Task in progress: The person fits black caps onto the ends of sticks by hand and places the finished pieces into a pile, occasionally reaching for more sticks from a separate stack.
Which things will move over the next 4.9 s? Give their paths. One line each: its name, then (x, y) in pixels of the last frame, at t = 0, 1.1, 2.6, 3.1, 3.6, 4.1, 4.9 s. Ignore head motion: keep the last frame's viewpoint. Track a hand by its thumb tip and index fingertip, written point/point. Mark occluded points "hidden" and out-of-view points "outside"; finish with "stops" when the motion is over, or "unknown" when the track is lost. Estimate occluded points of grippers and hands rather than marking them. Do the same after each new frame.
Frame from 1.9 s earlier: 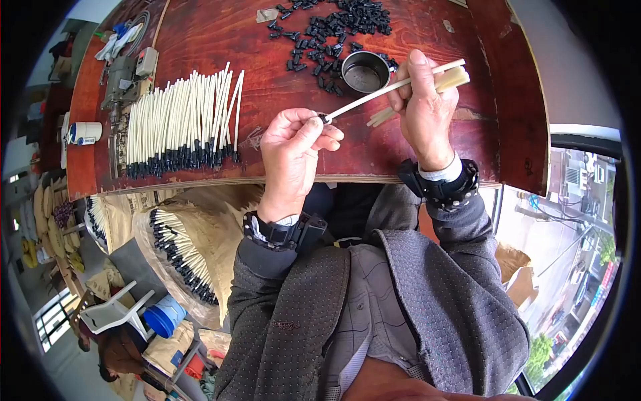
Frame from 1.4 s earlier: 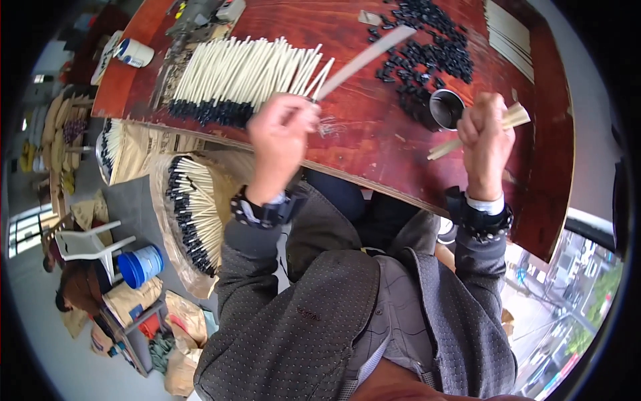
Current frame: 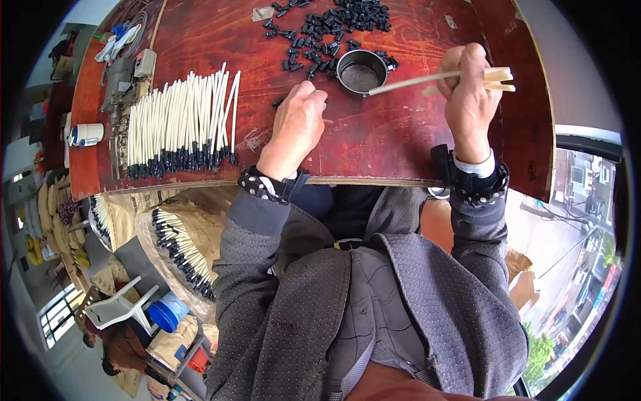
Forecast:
pale stick: (439, 77) (395, 89) hidden hidden hidden hidden hidden
pale stick: hidden hidden (436, 98) (414, 51) (415, 55) (397, 82) hidden
small black cap: (277, 102) (277, 102) (275, 102) (280, 114) (313, 116) (327, 139) hidden
left hand: (320, 105)/(323, 101) (321, 138)/(323, 132) (268, 105)/(272, 96) (277, 114)/(277, 110) (314, 123)/(310, 116) (327, 144)/(326, 138) (164, 155)/(158, 152)
right hand: (471, 48)/(446, 66) (419, 39)/(408, 73) (460, 52)/(441, 84) (401, 23)/(417, 40) (416, 20)/(418, 49) (414, 29)/(400, 66) (391, 38)/(378, 70)

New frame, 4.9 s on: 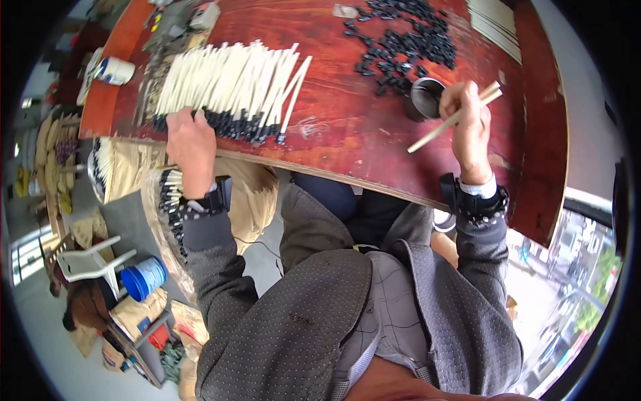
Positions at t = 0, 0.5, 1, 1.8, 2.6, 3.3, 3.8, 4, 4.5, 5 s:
pale stick: (454, 117) (482, 128) (501, 118) (472, 112) (446, 118) hidden hidden hidden hidden hidden
pale stick: (457, 120) (484, 132) (505, 124) (477, 126) (450, 125) (465, 120) (464, 125) (485, 119) (460, 91) (454, 106)
small black cap: hidden hidden hidden (375, 123) (382, 143) hidden hidden hidden hidden hidden
small black cap: hidden hidden hidden hidden hidden hidden hidden (361, 93) (363, 101) (380, 130)
left hand: (202, 113)/(196, 108) (380, 97)/(381, 90) (367, 106)/(373, 102) (369, 118)/(373, 113) (370, 135)/(372, 135) (264, 90)/(266, 86) (358, 82)/(360, 78) (356, 93)/(356, 90) (360, 105)/(361, 97) (378, 136)/(380, 129)
right hand: (470, 82)/(448, 103) (509, 102)/(482, 115) (510, 98)/(493, 102) (499, 89)/(472, 103) (459, 87)/(436, 102) (491, 87)/(464, 94) (487, 95)/(460, 106) (508, 98)/(482, 103) (448, 70)/(451, 85) (478, 73)/(461, 95)

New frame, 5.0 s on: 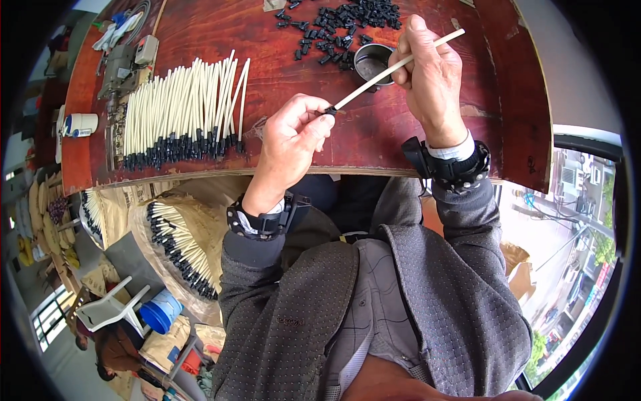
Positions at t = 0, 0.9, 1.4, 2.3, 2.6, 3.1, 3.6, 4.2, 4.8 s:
pale stick: (400, 65) (381, 64) (366, 67) hidden hidden hidden hidden hidden hidden
small black cap: (330, 112) (324, 124) (311, 124) hidden hidden hidden hidden hidden hidden
left hand: (328, 119)/(330, 111) (322, 130)/(323, 124) (310, 129)/(310, 122) (159, 146)/(153, 141) (223, 141)/(215, 130) (304, 143)/(298, 129) (297, 156)/(289, 136) (296, 154)/(288, 135) (299, 152)/(294, 132)
right hand: (415, 23)/(404, 51) (381, 6)/(381, 53) (371, 14)/(369, 48) (361, 44)/(356, 52) (412, 20)/(410, 29) outside outside outside outside

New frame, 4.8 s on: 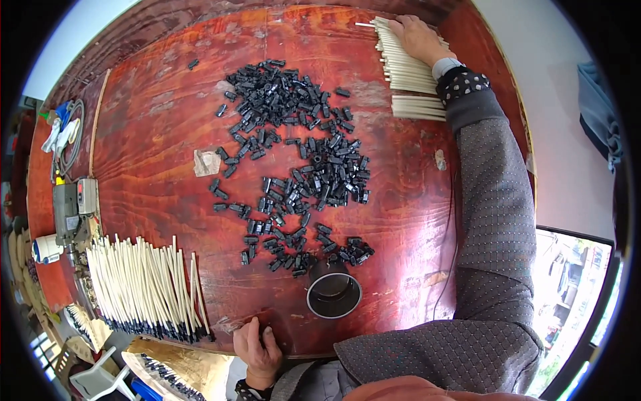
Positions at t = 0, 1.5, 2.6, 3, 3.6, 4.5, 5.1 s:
stack of bare pale sticks: (412, 68) (434, 206) (433, 239) stops
left hand: (263, 331)/(255, 318) (273, 319)/(261, 308) (278, 322)/(270, 311) (283, 326)/(277, 317) (285, 312)/(281, 309) (273, 284)/(270, 279) (278, 277)/(273, 272)
right hand: (392, 25)/(396, 17) (425, 164)/(435, 137) (391, 113)/(393, 101) (371, 122)/(352, 108) (328, 89)/(334, 72) (246, 389)/(241, 378) (244, 374)/(242, 367)

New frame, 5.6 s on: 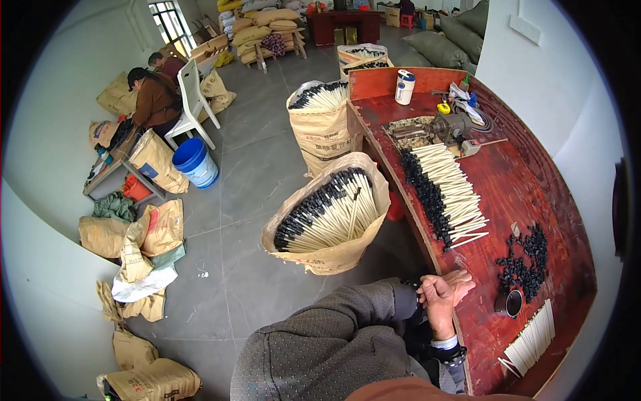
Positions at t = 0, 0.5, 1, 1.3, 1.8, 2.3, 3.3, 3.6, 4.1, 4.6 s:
left hand: (465, 292)/(470, 286) (465, 290)/(469, 282) (461, 304)/(472, 298) (463, 295)/(470, 287) (464, 289)/(468, 281) (457, 294)/(458, 285) (471, 308)/(473, 299) (464, 288)/(469, 283) (463, 290)/(471, 284) (485, 273)/(493, 263)
right hand: (425, 281)/(421, 279) (469, 260)/(461, 260) (441, 279)/(432, 281) (441, 280)/(433, 281) (441, 281)/(433, 282) (438, 281)/(431, 281) (451, 296)/(443, 295) (523, 314)/(516, 310) (532, 295)/(535, 297) (518, 284)/(520, 281)

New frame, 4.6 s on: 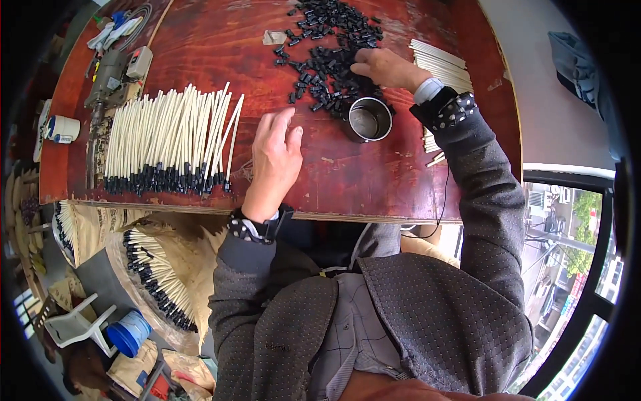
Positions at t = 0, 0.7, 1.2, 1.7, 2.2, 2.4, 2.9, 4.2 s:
heap of black caps: (333, 58) (328, 62) (328, 66) (323, 84) (329, 76) (323, 76) stops
small bunch of pale sticks: hidden hidden hidden hidden hidden hidden (440, 157) (436, 133)
left hand: (298, 130)/(292, 110) (308, 96)/(293, 75) (313, 97)/(299, 77) (311, 97)/(300, 79) (316, 109)/(308, 91) (316, 116)/(307, 97) (288, 144)/(280, 125) (292, 166)/(282, 146)
right hand: (356, 69)/(356, 61) (385, 101)/(391, 102) (338, 81)/(342, 82) (323, 88)/(325, 92) (333, 94)/(336, 91) (328, 95)/(329, 96) (444, 104)/(443, 93) (446, 151)/(450, 122)

